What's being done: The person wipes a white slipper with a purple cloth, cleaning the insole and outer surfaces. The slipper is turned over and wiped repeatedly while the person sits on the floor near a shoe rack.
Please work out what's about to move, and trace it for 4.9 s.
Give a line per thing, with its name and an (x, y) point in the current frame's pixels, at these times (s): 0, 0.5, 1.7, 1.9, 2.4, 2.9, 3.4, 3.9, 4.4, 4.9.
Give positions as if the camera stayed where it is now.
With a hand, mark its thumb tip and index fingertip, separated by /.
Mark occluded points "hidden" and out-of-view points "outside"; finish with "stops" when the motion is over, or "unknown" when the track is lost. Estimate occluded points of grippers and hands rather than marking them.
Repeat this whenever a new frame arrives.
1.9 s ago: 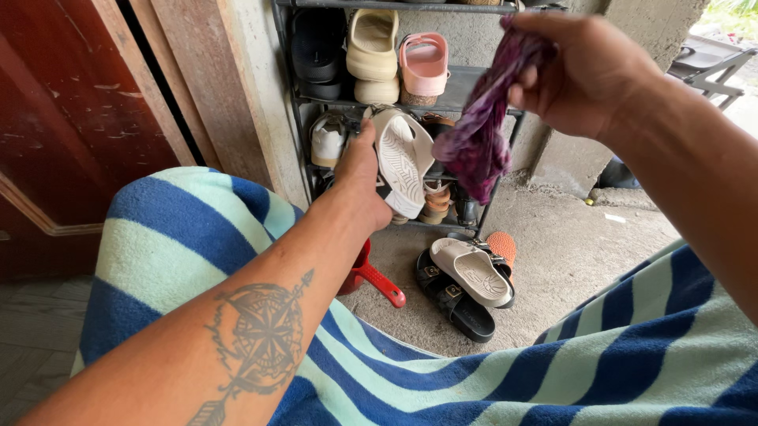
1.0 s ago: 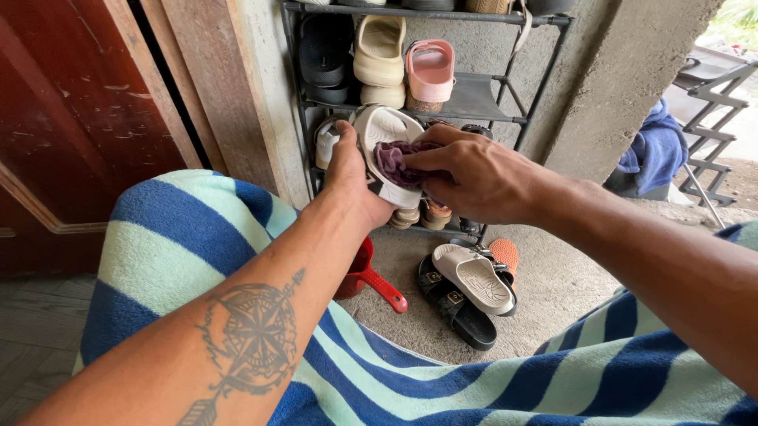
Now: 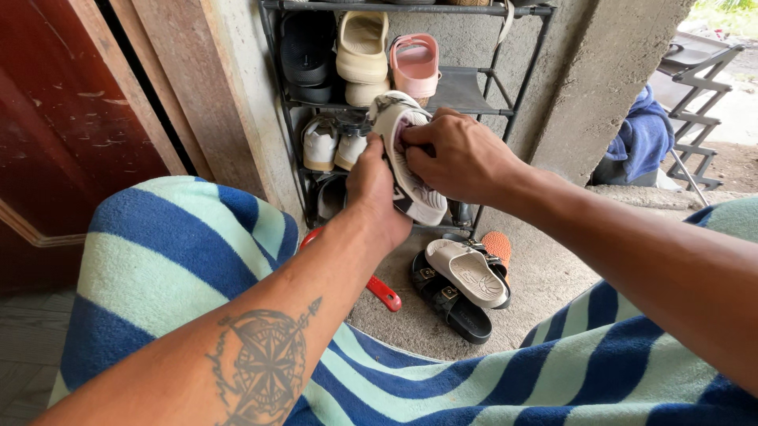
white slipper with black print: (403, 154) (366, 123) (375, 155) (379, 153) (377, 153) (397, 157) (367, 131) (377, 114) (357, 121) (368, 121)
purple cloth: (405, 134) (366, 145) (397, 166) (413, 167) (401, 184) (400, 144) (385, 165) (383, 119) (373, 135) (368, 132)
left hand: (372, 134)/(410, 132) (328, 116)/(371, 112) (342, 135)/(382, 130) (347, 131)/(387, 125) (343, 136)/(379, 139) (368, 127)/(416, 123) (327, 110)/(387, 113) (345, 99)/(395, 94) (290, 73)/(370, 72) (299, 73)/(360, 82)
right hand: (409, 148)/(400, 142) (390, 163)/(379, 158) (401, 179)/(386, 130) (394, 131)/(403, 128) (404, 184)/(374, 154) (404, 151)/(394, 137) (387, 176)/(367, 155) (405, 132)/(380, 103) (396, 149)/(353, 116) (388, 130)/(358, 114)

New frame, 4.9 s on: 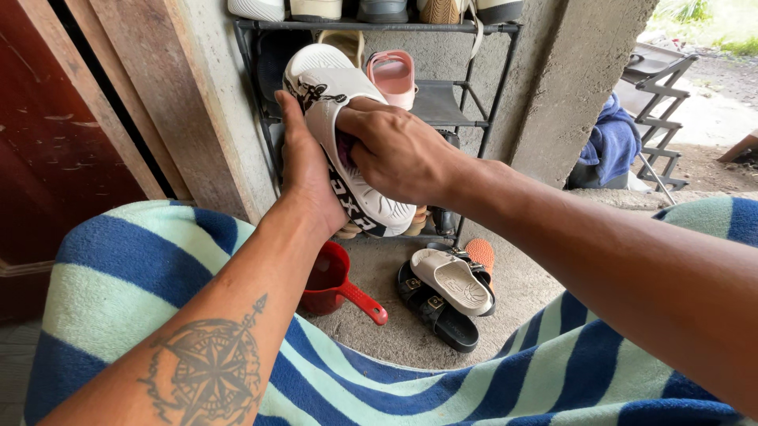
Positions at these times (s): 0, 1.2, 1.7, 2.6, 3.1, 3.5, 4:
white slipper with black print: (346, 137) (327, 131) (325, 116) (366, 138) (400, 145) (414, 162) (408, 177)
purple cloth: (346, 149) (353, 147) (351, 145) (413, 134) (444, 63) (434, 57) (448, 97)
left hand: (275, 94)/(337, 99) (247, 98)/(298, 107) (248, 80)/(294, 86) (305, 78)/(389, 84) (354, 80)/(411, 101) (382, 84)/(449, 115) (373, 95)/(389, 92)
right hand: (366, 146)/(336, 131) (377, 163)/(337, 123) (357, 170)/(345, 118) (410, 116)/(401, 90) (437, 32)/(437, 26) (433, 63)/(424, 34) (435, 76)/(422, 57)

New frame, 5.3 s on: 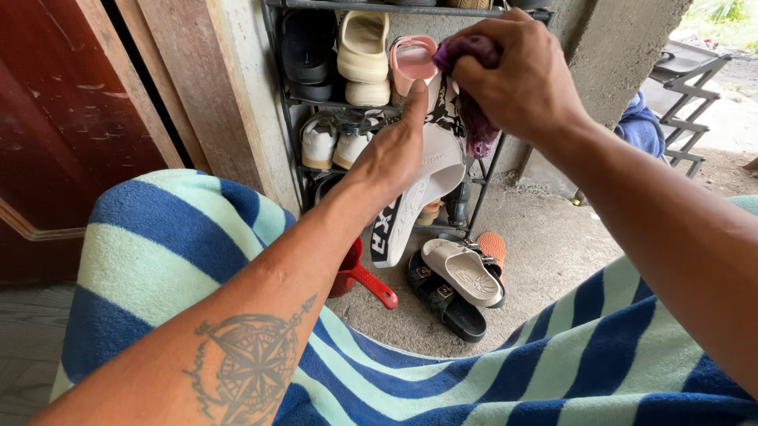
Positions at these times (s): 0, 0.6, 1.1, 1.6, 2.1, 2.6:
purple cloth: (473, 90) (478, 101) (484, 93) (478, 79) (492, 96) (470, 87)
left hand: (414, 90)/(413, 104) (410, 87)/(414, 100) (426, 89)/(425, 99) (416, 88)/(436, 85) (411, 85)/(420, 90) (416, 94)/(453, 124)
right hand: (460, 63)/(458, 49) (467, 70)/(463, 66) (483, 65)/(470, 57) (478, 59)/(468, 44) (491, 63)/(480, 64) (464, 77)/(455, 58)

